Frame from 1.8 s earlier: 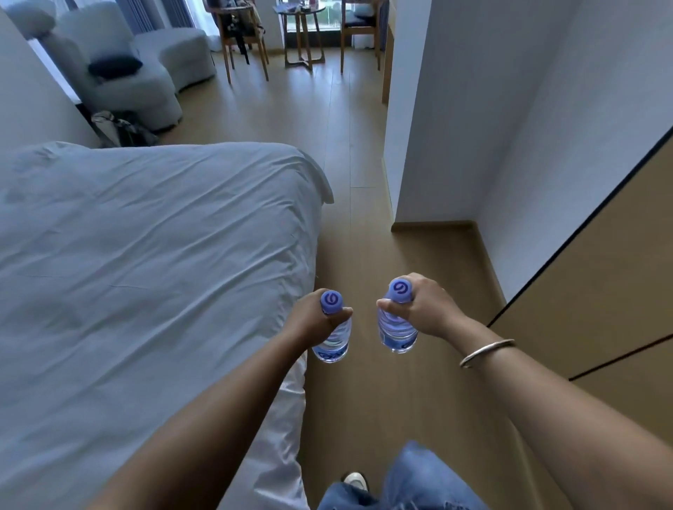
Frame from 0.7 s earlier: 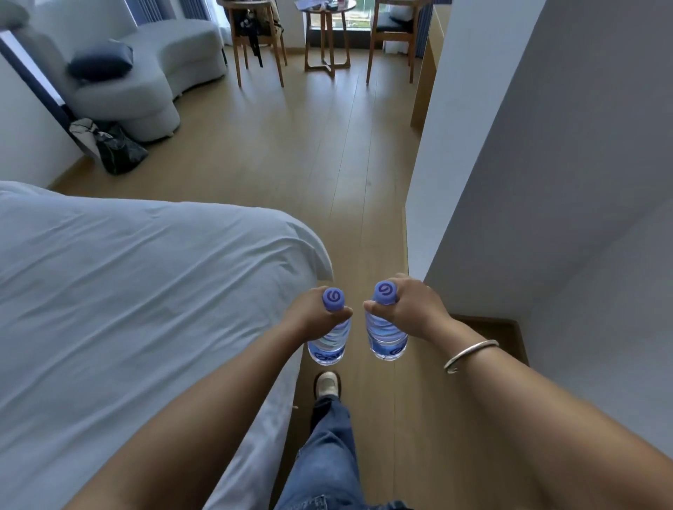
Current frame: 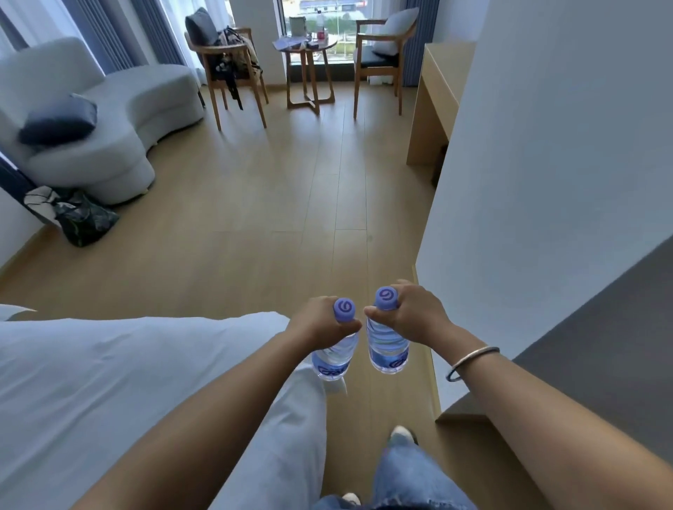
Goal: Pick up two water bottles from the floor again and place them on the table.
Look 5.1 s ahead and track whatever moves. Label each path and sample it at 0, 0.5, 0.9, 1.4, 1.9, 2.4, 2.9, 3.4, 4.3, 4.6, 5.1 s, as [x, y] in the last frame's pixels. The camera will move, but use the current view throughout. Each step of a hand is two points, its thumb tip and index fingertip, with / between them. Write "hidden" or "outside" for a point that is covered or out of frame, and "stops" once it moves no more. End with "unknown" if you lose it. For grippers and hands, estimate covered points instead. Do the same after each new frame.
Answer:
clear water bottle with blue cap: [335, 345] [343, 232] [348, 171] [343, 108] [367, 69] [413, 40] [449, 25] [463, 22] [464, 18] stops
clear water bottle with blue cap: [388, 336] [379, 220] [379, 157] [367, 100] [386, 65] [431, 43] [466, 36] [479, 35] stops
left hand: [356, 318]/[339, 322] [354, 211]/[344, 211] [356, 149]/[348, 157] [351, 93]/[346, 99] [377, 60]/[371, 63] [424, 36]/[416, 39] [462, 29]/[454, 25] [476, 30]/[470, 24] [492, 17]/[498, 15] [500, 15]/[507, 13] [500, 44]/[508, 46]
right hand: [365, 306]/[388, 314] [362, 203]/[380, 205] [366, 142]/[381, 142] [360, 89]/[373, 90] [384, 54]/[394, 57] [431, 29]/[440, 38] [469, 24]/[476, 32] [484, 26]/[487, 31] [487, 25]/[489, 29] [499, 27]/[503, 31] [496, 49]/[496, 54]

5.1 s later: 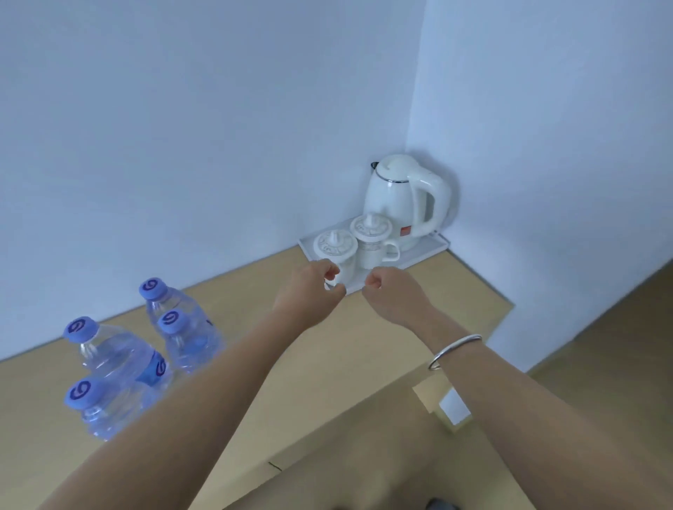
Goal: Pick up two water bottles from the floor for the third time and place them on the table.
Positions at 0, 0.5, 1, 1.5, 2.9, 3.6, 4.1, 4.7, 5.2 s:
left hand: [340, 282]/[336, 271] [580, 318]/[574, 306] outside outside outside outside outside outside outside
right hand: [369, 286]/[369, 289] [598, 320]/[587, 325] outside outside outside outside outside outside outside

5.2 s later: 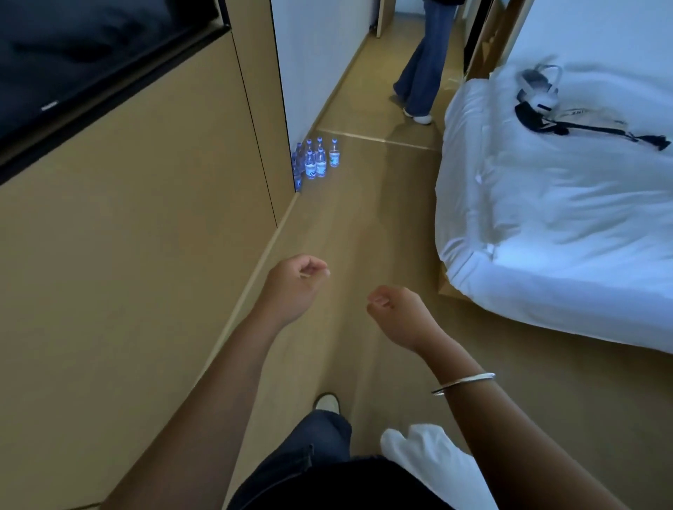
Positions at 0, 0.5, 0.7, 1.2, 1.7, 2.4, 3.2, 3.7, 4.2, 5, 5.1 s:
clear water bottle with blue cap: [310, 164] [310, 164] [310, 164] [310, 164] [310, 164] [310, 164] [310, 164] [310, 164] [310, 162] [317, 114] [319, 108]
clear water bottle with blue cap: [321, 163] [321, 163] [321, 163] [321, 163] [321, 163] [321, 163] [321, 163] [321, 163] [321, 163] [329, 111] [326, 100]
left hand: [325, 271]/[328, 270] [327, 171]/[329, 170] [333, 144]/[334, 142] [342, 83]/[344, 81] [334, 60]/[334, 57] [325, 61]/[324, 66] [313, 144]/[311, 146] [314, 165]/[304, 164] [316, 161]/[310, 161] [325, 106]/[317, 116] [326, 103]/[316, 108]
right hand: [371, 301]/[366, 298] [361, 183]/[358, 187] [366, 156]/[364, 160] [375, 100]/[373, 104] [357, 67]/[356, 72] [341, 61]/[343, 60] [329, 139]/[329, 142] [324, 159]/[323, 156] [319, 161]/[317, 158] [329, 107]/[325, 107] [327, 96]/[324, 95]

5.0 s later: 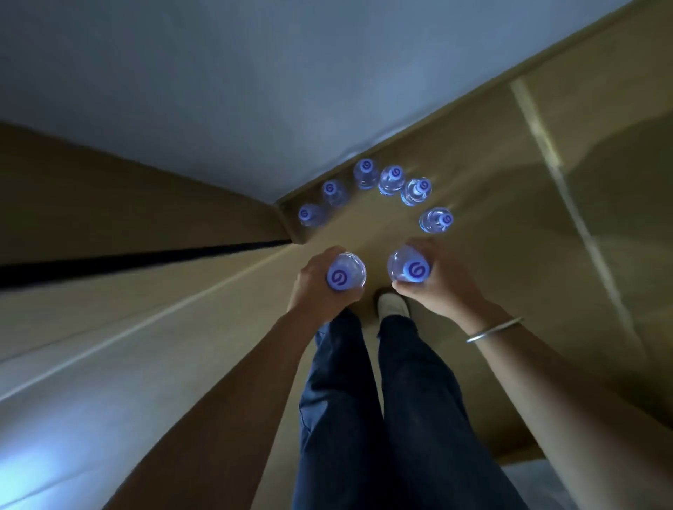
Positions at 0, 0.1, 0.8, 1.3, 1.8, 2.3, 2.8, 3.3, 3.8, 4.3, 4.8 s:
clear water bottle with blue cap: [345, 273] [332, 297] outside outside outside outside outside outside outside outside outside
clear water bottle with blue cap: [409, 267] [404, 271] outside outside outside outside outside outside outside outside outside
left hand: [369, 293]/[352, 262] [357, 317]/[336, 280] outside outside outside outside outside outside outside outside outside
right hand: [399, 282]/[403, 256] [395, 292]/[398, 267] outside outside outside outside outside outside outside outside outside

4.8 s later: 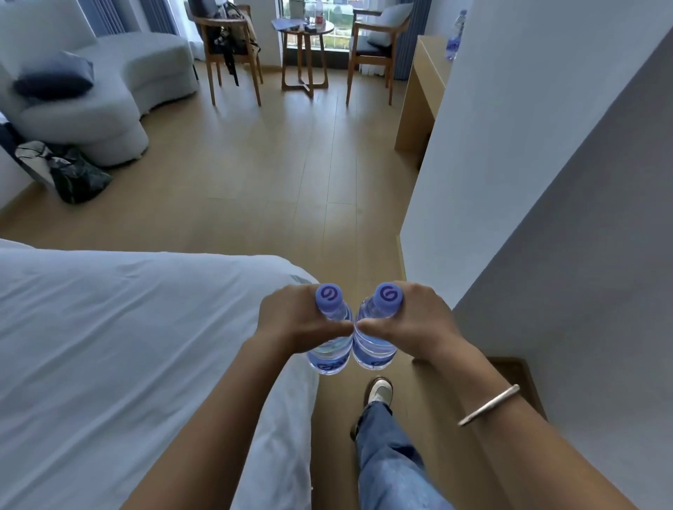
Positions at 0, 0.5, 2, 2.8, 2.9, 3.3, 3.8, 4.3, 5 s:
clear water bottle with blue cap: [329, 333] [360, 170] [367, 41] [432, 16] [438, 14] [450, 17] [452, 23] [451, 22] hidden
clear water bottle with blue cap: [377, 328] [389, 166] [382, 39] [441, 18] [446, 18] [456, 19] [460, 22] [460, 28] hidden
left hand: [353, 320]/[327, 314] [372, 176]/[352, 177] [374, 52]/[365, 51] [440, 27]/[433, 24] [446, 26]/[439, 23] [456, 30]/[450, 28] [456, 35]/[447, 37] [458, 50]/[460, 47] [394, 97]/[405, 107]
right hand: [355, 321]/[386, 320] [372, 170]/[390, 170] [377, 47]/[387, 46] [440, 24]/[446, 30] [445, 25]/[451, 30] [455, 30]/[461, 28] [458, 31]/[465, 30] [466, 48]/[474, 57] [384, 101]/[381, 112]

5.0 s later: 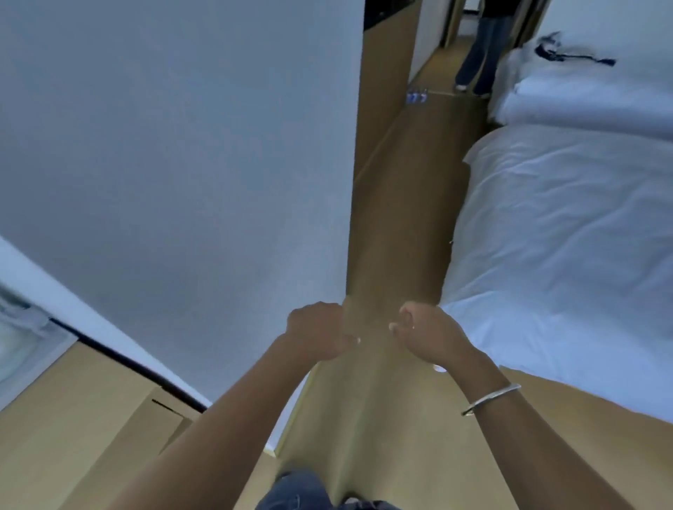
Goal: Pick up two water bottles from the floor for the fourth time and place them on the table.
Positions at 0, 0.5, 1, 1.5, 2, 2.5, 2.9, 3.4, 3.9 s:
left hand: [360, 331]/[341, 318] [423, 230]/[414, 233] [419, 150]/[411, 155] [442, 112]/[437, 115] [450, 82]/[444, 85] [442, 53]/[436, 57] [440, 48]/[434, 51] [457, 32]/[452, 36] [451, 29]/[448, 32]
right hand: [390, 320]/[398, 311] [460, 240]/[467, 242] [439, 161]/[446, 163] [453, 120]/[458, 123] [463, 89]/[464, 93] [452, 57]/[455, 60] [452, 45]/[455, 48] [466, 31]/[468, 34] [458, 26]/[459, 29]

